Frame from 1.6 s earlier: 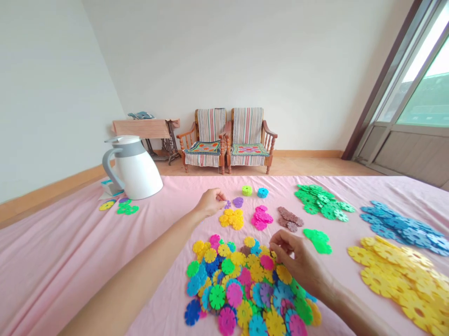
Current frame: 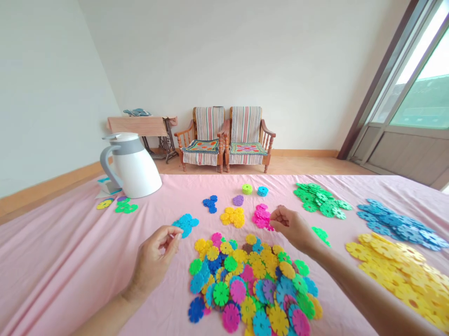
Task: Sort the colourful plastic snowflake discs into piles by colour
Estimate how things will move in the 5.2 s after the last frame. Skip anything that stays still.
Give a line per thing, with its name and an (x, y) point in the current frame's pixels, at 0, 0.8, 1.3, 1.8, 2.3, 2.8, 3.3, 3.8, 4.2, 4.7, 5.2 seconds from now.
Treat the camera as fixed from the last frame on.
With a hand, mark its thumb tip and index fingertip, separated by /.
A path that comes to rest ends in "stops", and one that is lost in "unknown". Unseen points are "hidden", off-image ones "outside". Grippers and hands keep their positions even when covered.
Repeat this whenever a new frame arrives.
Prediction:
pink snowflake disc: (217, 239) (217, 240) (261, 216) hidden hidden hidden hidden hidden hidden hidden hidden
pink snowflake disc: hidden (217, 251) (217, 251) (216, 250) (259, 216) hidden hidden hidden hidden hidden hidden
dark blue snowflake disc: hidden hidden hidden hidden (223, 255) (223, 255) (215, 258) (222, 228) (210, 203) hidden hidden
dark blue snowflake disc: hidden hidden hidden hidden hidden hidden hidden (215, 256) (215, 256) (215, 258) (214, 220)
left hand: (182, 237)/(183, 235) (206, 242)/(212, 240) (206, 242)/(212, 244) (203, 243)/(211, 245) (202, 242)/(210, 243) (212, 250)/(220, 244) (219, 265)/(234, 250) (218, 226)/(223, 229) (208, 206)/(211, 204) (213, 271)/(221, 259) (214, 223)/(218, 222)
right hand: (272, 222)/(272, 224) (220, 239)/(219, 240) (264, 218)/(261, 219) (218, 257)/(212, 254) (260, 215)/(255, 218) (229, 252)/(219, 251) (254, 256)/(247, 257) (265, 246)/(261, 255) (268, 244)/(263, 253) stops

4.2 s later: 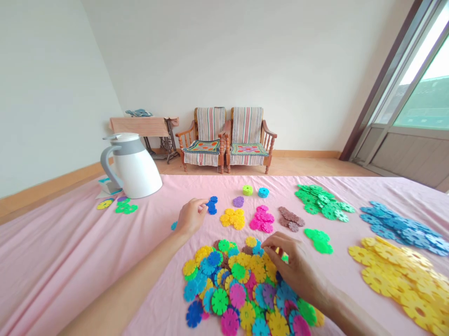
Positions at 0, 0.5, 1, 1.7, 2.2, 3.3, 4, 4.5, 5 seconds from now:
dark blue snowflake disc: (214, 259) (214, 261) (214, 222) hidden hidden hidden hidden hidden hidden
light blue snowflake disc: hidden hidden (208, 266) (208, 266) (201, 258) (184, 230) hidden hidden hidden
light blue snowflake disc: hidden hidden hidden hidden (206, 266) (204, 266) (179, 229) (183, 231) hidden
left hand: (207, 208)/(211, 205) (212, 274)/(220, 262) (213, 225)/(217, 224) (205, 268)/(215, 257) (205, 246)/(210, 252) (203, 269)/(209, 266) (188, 237)/(188, 237) (197, 296)/(204, 281) (195, 291)/(205, 283)

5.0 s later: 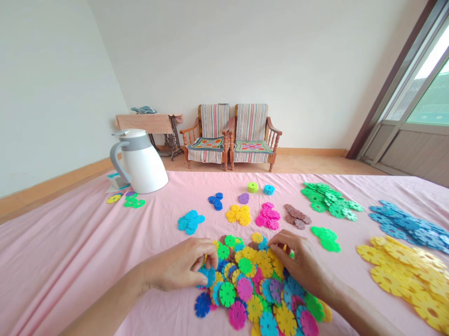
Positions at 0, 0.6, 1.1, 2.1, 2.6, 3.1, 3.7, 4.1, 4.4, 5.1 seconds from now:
light blue snowflake disc: (206, 275) (205, 278) (184, 221) hidden hidden hidden hidden hidden hidden hidden
green snowflake disc: hidden hidden hidden hidden (309, 267) (309, 267) (317, 230) hidden hidden hidden
left hand: (204, 283)/(213, 276) (205, 284)/(209, 279) (189, 222)/(188, 219) (210, 245)/(209, 251) (220, 245)/(213, 250) (214, 237)/(216, 237) (212, 237)/(214, 239) (210, 237)/(213, 238) (211, 238)/(216, 236) (208, 235)/(211, 236)
right hand: (274, 245)/(270, 252) (274, 246)/(270, 252) (273, 246)/(269, 251) (279, 237)/(274, 242) (297, 222)/(290, 223) (313, 260)/(306, 256) (324, 241)/(325, 244) (308, 250)/(305, 252) (298, 263)/(298, 260) (299, 270)/(291, 264)

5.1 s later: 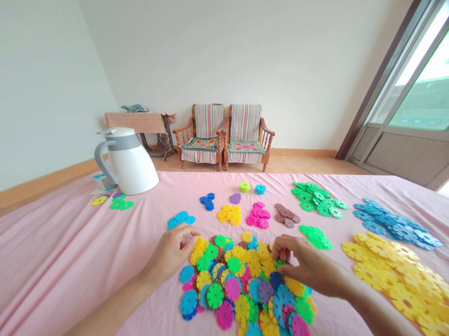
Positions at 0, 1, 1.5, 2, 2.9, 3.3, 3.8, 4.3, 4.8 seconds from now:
green snowflake disc: (280, 264) (301, 235) (300, 231) hidden hidden hidden hidden hidden hidden
yellow snowflake disc: (247, 237) (247, 237) (246, 236) (235, 222) hidden hidden hidden hidden hidden
light blue snowflake disc: hidden (252, 242) (252, 242) (252, 242) (251, 240) (251, 240) (219, 251) (172, 224) hidden
left hand: (197, 236)/(201, 238) (199, 242)/(203, 246) (199, 244)/(205, 245) (199, 244)/(206, 245) (198, 246)/(206, 248) (199, 244)/(205, 246) (216, 250)/(218, 247) (183, 222)/(184, 218) (195, 254)/(199, 251)
right hand: (286, 268)/(279, 263) (286, 230)/(283, 234) (250, 237)/(251, 234) (241, 222)/(240, 222) (256, 240)/(253, 237) (257, 240)/(255, 236) (229, 251)/(226, 243) (241, 226)/(240, 227) (259, 241)/(258, 246)

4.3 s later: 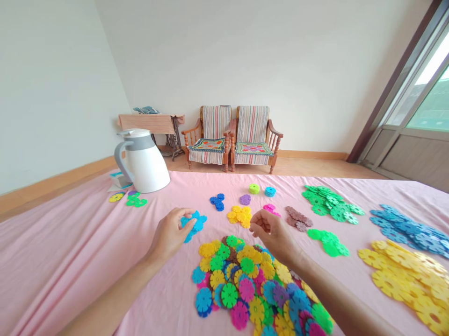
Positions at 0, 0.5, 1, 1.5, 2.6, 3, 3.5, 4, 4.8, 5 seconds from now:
yellow snowflake disc: (206, 249) (205, 247) (213, 230) (233, 216) hidden hidden hidden hidden hidden hidden
yellow snowflake disc: hidden hidden (208, 240) (208, 240) (234, 216) hidden hidden hidden hidden hidden
yellow snowflake disc: hidden hidden hidden hidden (214, 248) (214, 248) (222, 233) (231, 219) hidden hidden
yellow snowflake disc: hidden hidden hidden hidden hidden hidden (215, 243) (215, 243) (231, 221) (234, 224)
left hand: (196, 220)/(197, 217) (208, 252)/(212, 249) (218, 228)/(216, 232) (226, 217)/(228, 216) (228, 219)/(232, 215) (212, 256)/(213, 247) (221, 236)/(219, 232) (223, 226)/(225, 223) (231, 221)/(228, 218) (236, 217)/(235, 213)
right hand: (253, 227)/(252, 228) (272, 242)/(271, 248) (277, 241)/(277, 248) (278, 243)/(276, 248) (279, 244)/(277, 251) (279, 242)/(278, 248) (287, 240)/(295, 250) stops

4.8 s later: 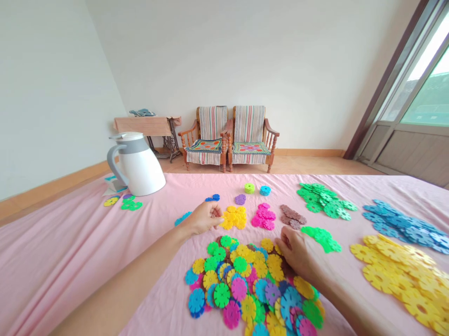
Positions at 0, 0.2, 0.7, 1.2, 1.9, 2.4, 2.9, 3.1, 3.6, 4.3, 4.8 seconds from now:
yellow snowflake disc: (267, 245) (267, 245) (267, 245) (267, 243) (248, 227) hidden hidden hidden hidden hidden hidden
yellow snowflake disc: hidden hidden hidden hidden hidden (278, 249) (280, 249) (258, 233) hidden hidden hidden
yellow snowflake disc: hidden hidden hidden hidden (265, 247) (265, 247) (265, 247) (265, 247) (265, 247) (256, 236) hidden
brown snowflake disc: hidden hidden hidden hidden hidden hidden hidden hidden hidden (264, 243) (256, 234)
left hand: (225, 221)/(222, 218) (230, 217)/(229, 213) (220, 240)/(223, 240) (215, 244)/(216, 245) (214, 238)/(216, 241) (213, 239)/(215, 243) (213, 238)/(215, 242) (216, 237)/(220, 238) (229, 253)/(239, 242) (232, 262)/(244, 246) (231, 263)/(238, 254)
right hand: (279, 237)/(286, 247) (280, 237)/(286, 247) (280, 238)/(286, 248) (273, 241)/(269, 239) (251, 225)/(251, 227) (268, 231)/(268, 233) (276, 244)/(279, 242) (256, 229)/(259, 228) (262, 240)/(258, 239) (257, 230)/(259, 233) (257, 237)/(254, 233)

